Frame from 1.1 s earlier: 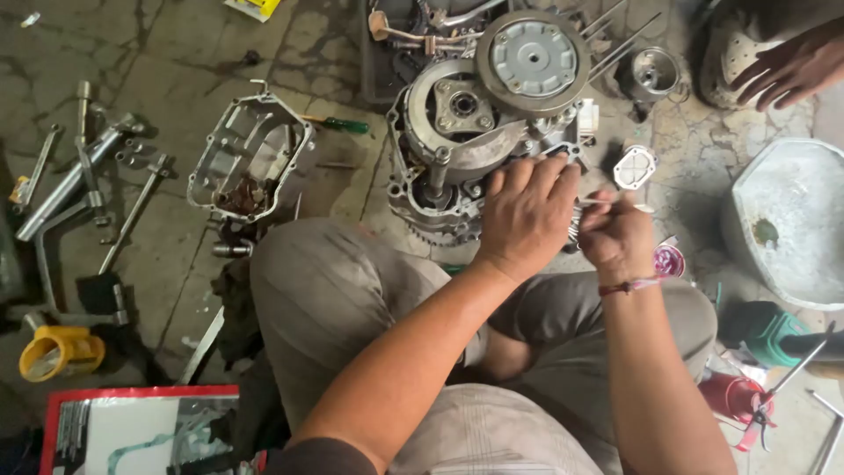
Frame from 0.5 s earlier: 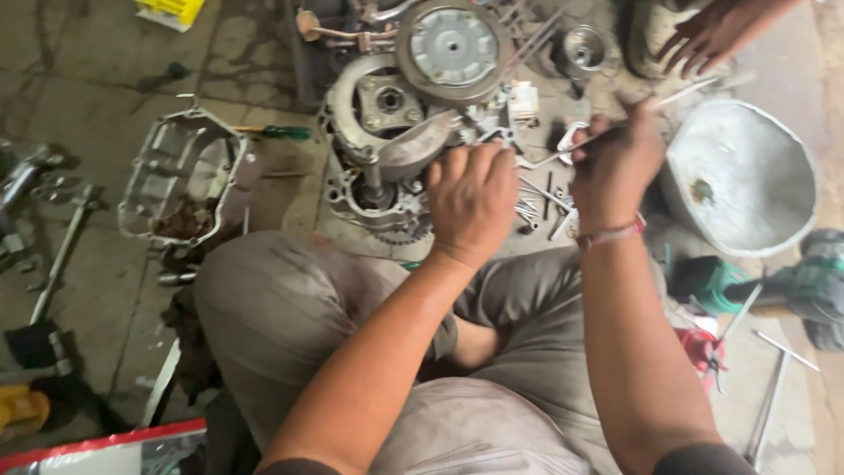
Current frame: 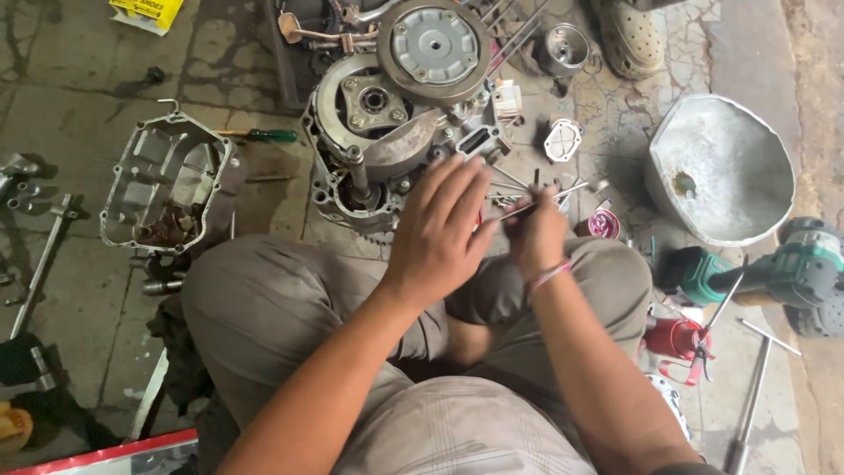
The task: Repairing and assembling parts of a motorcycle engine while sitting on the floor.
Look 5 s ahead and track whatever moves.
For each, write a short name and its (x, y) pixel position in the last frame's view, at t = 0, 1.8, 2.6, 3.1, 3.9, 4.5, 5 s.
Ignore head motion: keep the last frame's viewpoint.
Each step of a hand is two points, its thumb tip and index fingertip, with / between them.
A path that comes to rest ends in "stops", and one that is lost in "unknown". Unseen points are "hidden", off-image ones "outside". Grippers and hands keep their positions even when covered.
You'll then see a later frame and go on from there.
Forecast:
offset ring spanner: (543, 201) hidden (420, 244) stops
short steel socket: hidden hidden hidden (610, 322) (470, 351) (522, 310) (576, 303)
long steel socket extension: hidden hidden outside (451, 263) (420, 261) stops
green cordless impact wrench: (754, 274) (754, 274) (754, 274) (754, 274) (788, 290) (817, 319) outside
left hand: (494, 221)/(485, 171) outside outside (444, 275)/(434, 264) (482, 324)/(484, 327) (520, 326)/(528, 299) (564, 284)/(579, 291)
right hand: (553, 188)/(525, 192) (433, 340)/(428, 326) (669, 474)/(649, 450) (606, 334)/(597, 303) (742, 286)/(765, 281) (780, 303)/(807, 301) outside

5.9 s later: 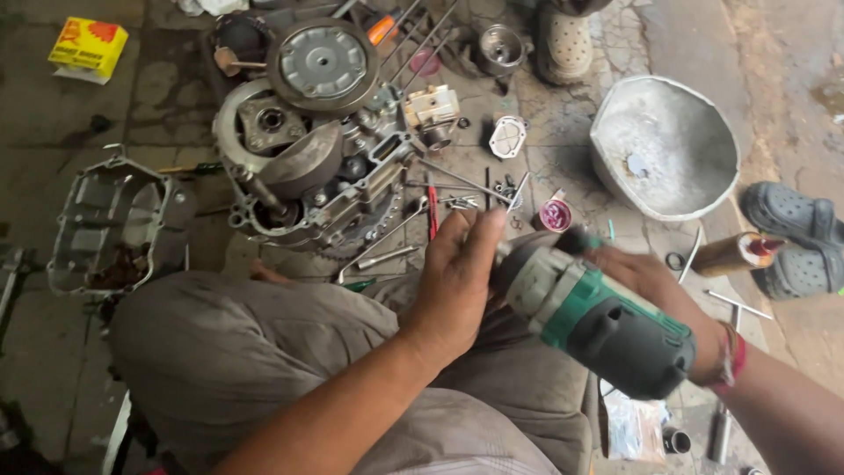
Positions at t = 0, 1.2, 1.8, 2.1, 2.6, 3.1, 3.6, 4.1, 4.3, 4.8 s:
short steel socket: (498, 251) (423, 176) (422, 176) (426, 173) (418, 172) (418, 176) (420, 182) (469, 200) (456, 234) (456, 247)
green cordless impact wrench: (593, 310) (494, 199) (492, 193) (492, 196) (486, 192) (488, 194) (509, 205) (731, 325) (838, 343) (770, 347)
left hand: (492, 219)/(496, 248) (292, 203)/(176, 156) (288, 208)/(204, 155) (286, 210)/(207, 156) (287, 210)/(194, 160) (403, 200)/(394, 148) (423, 213)/(434, 173) (498, 217)/(493, 200) (484, 239)/(460, 236) (478, 248)/(455, 246)
right hand: (587, 294)/(568, 265) (484, 209)/(471, 178) (478, 204)/(465, 176) (477, 207)/(466, 177) (473, 205)/(454, 169) (475, 206)/(453, 168) (504, 220)/(481, 183) (713, 306)/(712, 293) (817, 342)/(819, 339) (773, 336)/(808, 328)

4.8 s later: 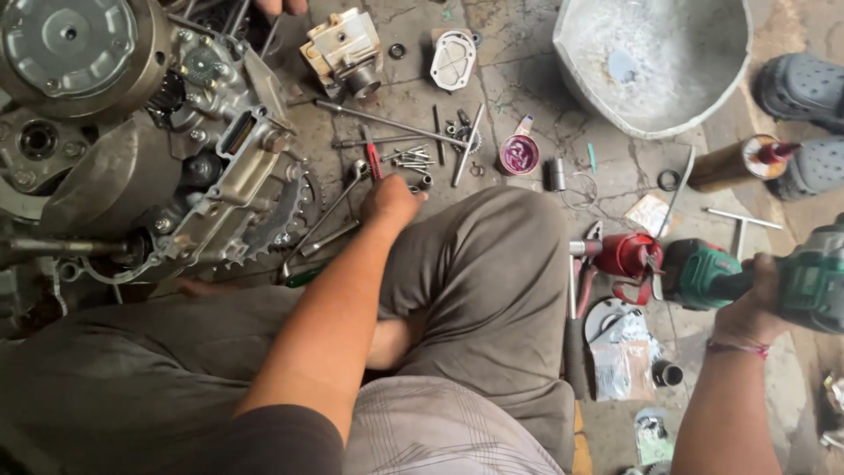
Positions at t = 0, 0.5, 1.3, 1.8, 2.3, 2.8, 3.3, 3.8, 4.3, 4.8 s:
offset ring spanner: (323, 220) (338, 201) (349, 244) (465, 300) (324, 240) (294, 214) (286, 203) (289, 198) (315, 190) (308, 187)
short steel socket: (411, 193) (426, 178) stops
green cordless impact wrench: (765, 277) (748, 304) (755, 273) stops
motorcycle engine block: (132, 139) (132, 139) (132, 139) (132, 139) (130, 93) (125, 109) (119, 113) (127, 106) (132, 106) (138, 105)
left hand: (427, 196)/(404, 195) (359, 189)/(359, 183) (351, 216)/(359, 207) outside (25, 198)/outside (74, 217)/outside (78, 198)/(24, 160) (89, 189)/(32, 155) (102, 190)/(45, 155) (107, 178)/(55, 165)
right hand: (767, 267)/(811, 255) (746, 313)/(790, 301) (368, 292)/(364, 255) (385, 238)/(357, 221) (302, 192)/(278, 172) (271, 168)/(243, 156) (262, 191)/(237, 174) (274, 213)/(271, 160) (308, 248)/(303, 211) (306, 232)/(292, 254)

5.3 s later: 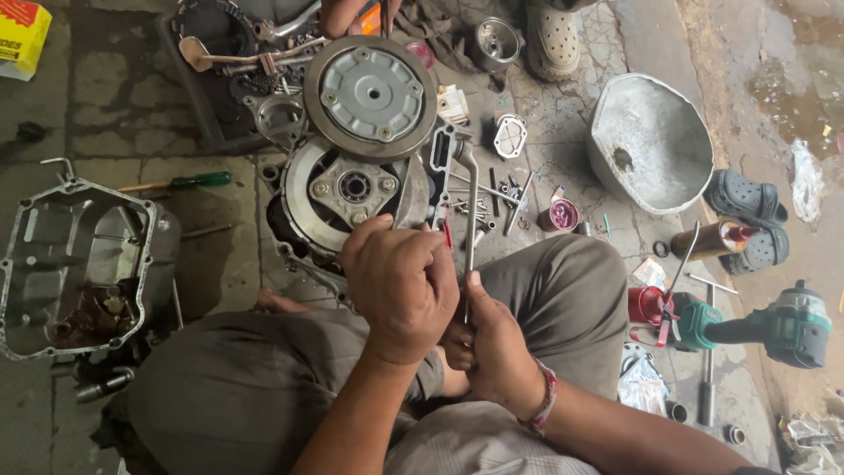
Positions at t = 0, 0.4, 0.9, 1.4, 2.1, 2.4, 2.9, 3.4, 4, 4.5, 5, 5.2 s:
offset ring spanner: (471, 235) (476, 234) (478, 232) (483, 233) (488, 232) (493, 235) (549, 270) (646, 301) hidden hidden hidden hidden
motorcycle engine block: (360, 161) (360, 160) (360, 159) (361, 159) (363, 159) (364, 160) (373, 160) (395, 167) (361, 181) (363, 180) (367, 158) (363, 153)
left hand: (434, 228)/(435, 231) (434, 229)/(436, 235) (431, 227)/(435, 234) (433, 226)/(437, 234) (437, 228)/(437, 235) (441, 229)/(441, 234) (438, 235)/(445, 236) (467, 254)/(446, 226) (341, 274)/(280, 244) (306, 274)/(302, 233) (257, 137)/(291, 137) (242, 145)/(262, 155)
right hand: (479, 274)/(467, 311) (487, 274)/(468, 313) (492, 270)/(477, 309) (494, 267)/(482, 305) (500, 262)/(490, 298) (505, 258)/(497, 293) (562, 294)/(542, 318) (639, 323)/(639, 339) (637, 185)/(620, 176) (439, 107)/(422, 109) (484, 141)/(467, 140) (496, 136)/(479, 136)

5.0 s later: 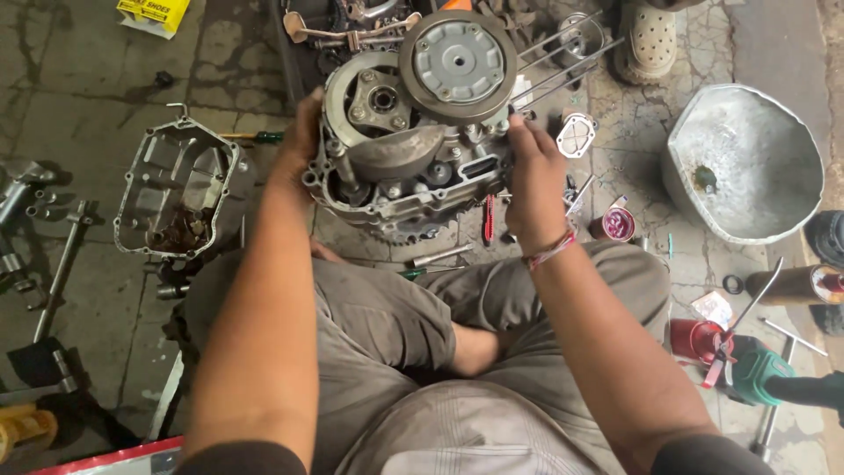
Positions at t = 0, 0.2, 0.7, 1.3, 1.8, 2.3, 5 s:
motorcycle engine block: (411, 132) (409, 127) (410, 135) (413, 135) (424, 155) (440, 168) (419, 133)
left hand: (314, 90)/(345, 100) (300, 93)/(318, 112) (296, 147)/(325, 137) (294, 122)/(308, 123) (299, 59)/(331, 80) (323, 99)/(325, 90) (143, 465)/(147, 451)
right hand: (515, 120)/(502, 120) (529, 118)/(517, 121) (522, 109)/(474, 114) (526, 153)/(508, 154) (497, 204)/(512, 204) (527, 212)/(535, 217) unknown

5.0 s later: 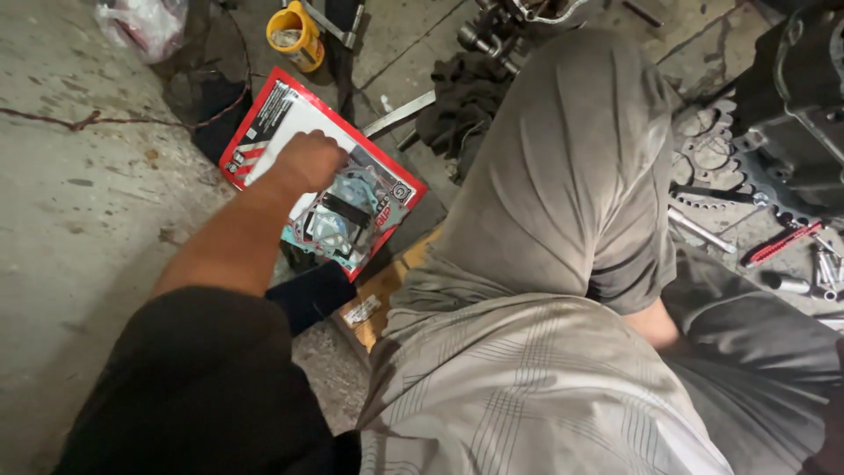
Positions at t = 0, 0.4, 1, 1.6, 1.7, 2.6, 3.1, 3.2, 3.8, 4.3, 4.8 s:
large teal gasket: (323, 224) (319, 212) (300, 170) (305, 168) (323, 147) outside outside outside outside outside outside
left hand: (328, 171)/(336, 165) (294, 194)/(306, 185) (284, 149)/(281, 141) (299, 174)/(297, 170) (317, 155)/(311, 147) outside outside outside unknown

